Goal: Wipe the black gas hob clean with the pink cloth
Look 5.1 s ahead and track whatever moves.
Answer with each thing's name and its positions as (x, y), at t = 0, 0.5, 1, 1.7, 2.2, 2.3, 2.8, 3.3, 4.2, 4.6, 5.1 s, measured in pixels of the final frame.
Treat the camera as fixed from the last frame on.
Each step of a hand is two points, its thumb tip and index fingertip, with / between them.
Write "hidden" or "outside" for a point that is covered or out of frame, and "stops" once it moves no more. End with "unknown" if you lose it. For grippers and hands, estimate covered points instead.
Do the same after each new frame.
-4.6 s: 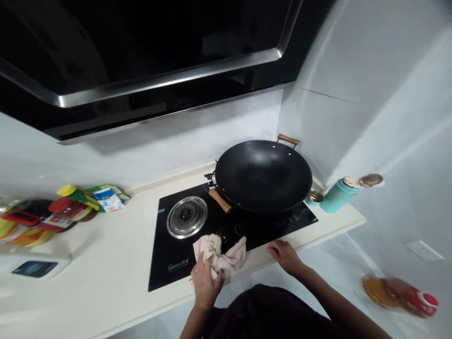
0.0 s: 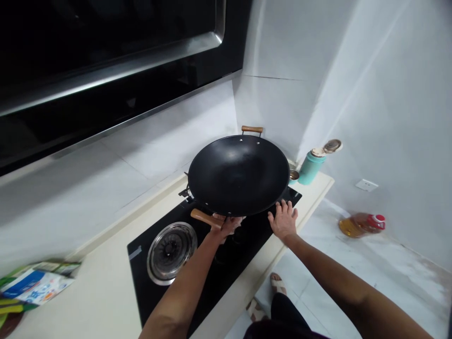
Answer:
pink cloth: hidden (253, 223) (248, 241) (240, 272) (168, 333) outside outside outside outside outside (208, 275)
right hand: (271, 212)/(276, 203) (273, 210)/(275, 203) (295, 210)/(293, 203) (294, 213)/(294, 203) (291, 216)/(290, 205) (279, 221)/(277, 210) (242, 235)/(237, 228) (237, 233)/(244, 224) (223, 258)/(233, 245) (262, 233)/(265, 225) (269, 225)/(272, 220)

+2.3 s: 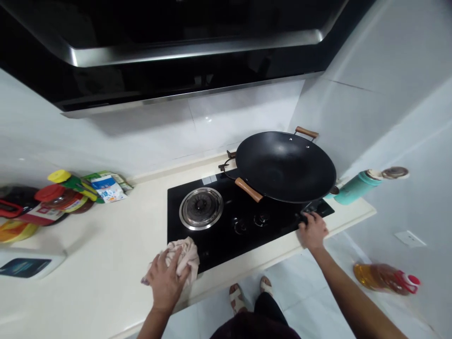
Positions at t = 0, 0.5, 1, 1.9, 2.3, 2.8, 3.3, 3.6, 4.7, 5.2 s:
pink cloth: (177, 261) (174, 262) (175, 263) (176, 265) (180, 263) (223, 235) (232, 214) (220, 250) (225, 249) (190, 243)
left hand: (184, 263)/(181, 249) (181, 264)/(178, 250) (183, 264)/(179, 251) (184, 265)/(181, 251) (191, 266)/(187, 251) (236, 236)/(234, 221) (242, 214)/(240, 205) (229, 243)/(228, 231) (238, 250)/(232, 229) (196, 238)/(191, 227)
right hand: (301, 222)/(301, 213) (261, 219)/(258, 211) (258, 215)/(266, 211) (240, 228)/(251, 222) (282, 224)/(285, 219) (290, 221)/(293, 219) (290, 220)/(293, 218) (290, 220)/(292, 218) (291, 221)/(294, 219) (291, 221)/(295, 220)

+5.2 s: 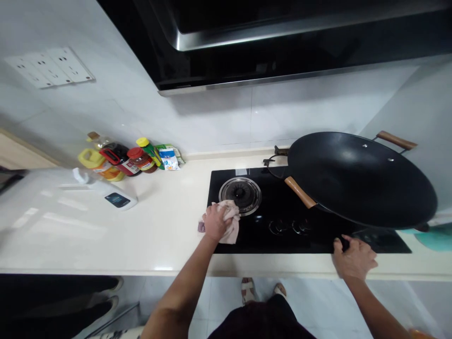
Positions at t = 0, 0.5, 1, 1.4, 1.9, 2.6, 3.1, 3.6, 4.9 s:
pink cloth: (224, 220) (195, 246) (204, 231) (210, 185) (232, 169) (267, 191) (255, 213) (209, 225) (248, 167)
left hand: (230, 218)/(226, 207) (197, 242)/(193, 234) (215, 226)/(212, 218) (220, 181)/(215, 176) (245, 167)/(240, 163) (282, 203)/(280, 192) (266, 226)/(266, 212) (217, 233)/(213, 220) (260, 168)/(252, 161)

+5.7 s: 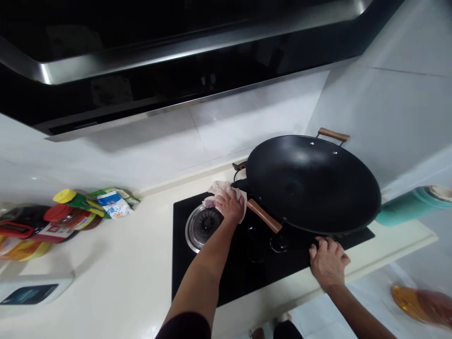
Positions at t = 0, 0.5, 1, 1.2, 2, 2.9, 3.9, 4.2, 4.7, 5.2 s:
pink cloth: (227, 199) (233, 201) (266, 227) (261, 223) (233, 272) (169, 320) (172, 221) (176, 207) (226, 193) (243, 219)
left hand: (241, 197)/(231, 190) (249, 206)/(241, 196) (282, 233)/(279, 214) (273, 238)/(272, 218) (248, 296)/(242, 274) (179, 330)/(175, 316) (187, 214)/(176, 210) (189, 198)/(177, 198) (241, 194)/(232, 187) (257, 232)/(250, 218)

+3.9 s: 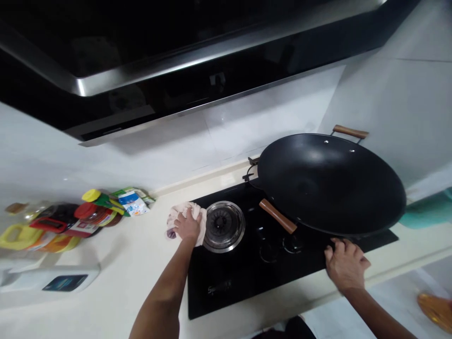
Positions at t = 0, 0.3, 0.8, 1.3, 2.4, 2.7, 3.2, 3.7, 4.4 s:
pink cloth: (186, 219) (189, 206) (236, 193) (255, 218) (263, 285) (279, 287) (318, 273) (311, 245) (296, 234)
left hand: (199, 213)/(188, 209) (201, 197)/(189, 197) (252, 193)/(242, 186) (268, 231)/(261, 217) (219, 288)/(212, 273) stops
right hand: (329, 246)/(331, 241) (328, 246)/(330, 243) (328, 244)/(330, 238) (329, 243)/(330, 237) (244, 295)/(240, 266) (271, 294)/(266, 278) (314, 262)/(310, 252) (293, 222)/(288, 218) (281, 222)/(278, 219)

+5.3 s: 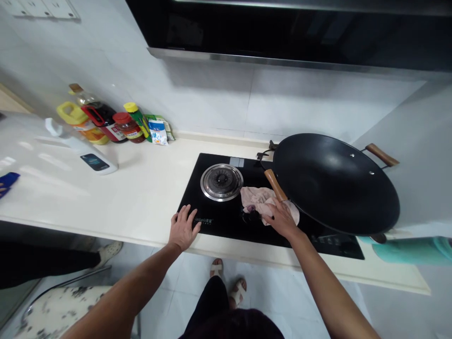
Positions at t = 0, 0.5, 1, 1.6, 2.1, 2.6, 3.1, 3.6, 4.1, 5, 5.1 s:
pink cloth: (267, 204) (265, 213) (265, 236) (301, 235) (255, 244) (317, 254) (283, 253) (266, 254) (319, 267) (231, 239) (232, 240)
right hand: (265, 215)/(265, 207) (261, 234)/(257, 230) (263, 251)/(265, 257) (295, 225)/(311, 222) (243, 249)/(245, 240) (310, 249)/(313, 241) (280, 250)/(283, 243) (257, 267)/(260, 250) (307, 275)/(307, 258) (232, 253)/(235, 231) (252, 246)/(253, 231)

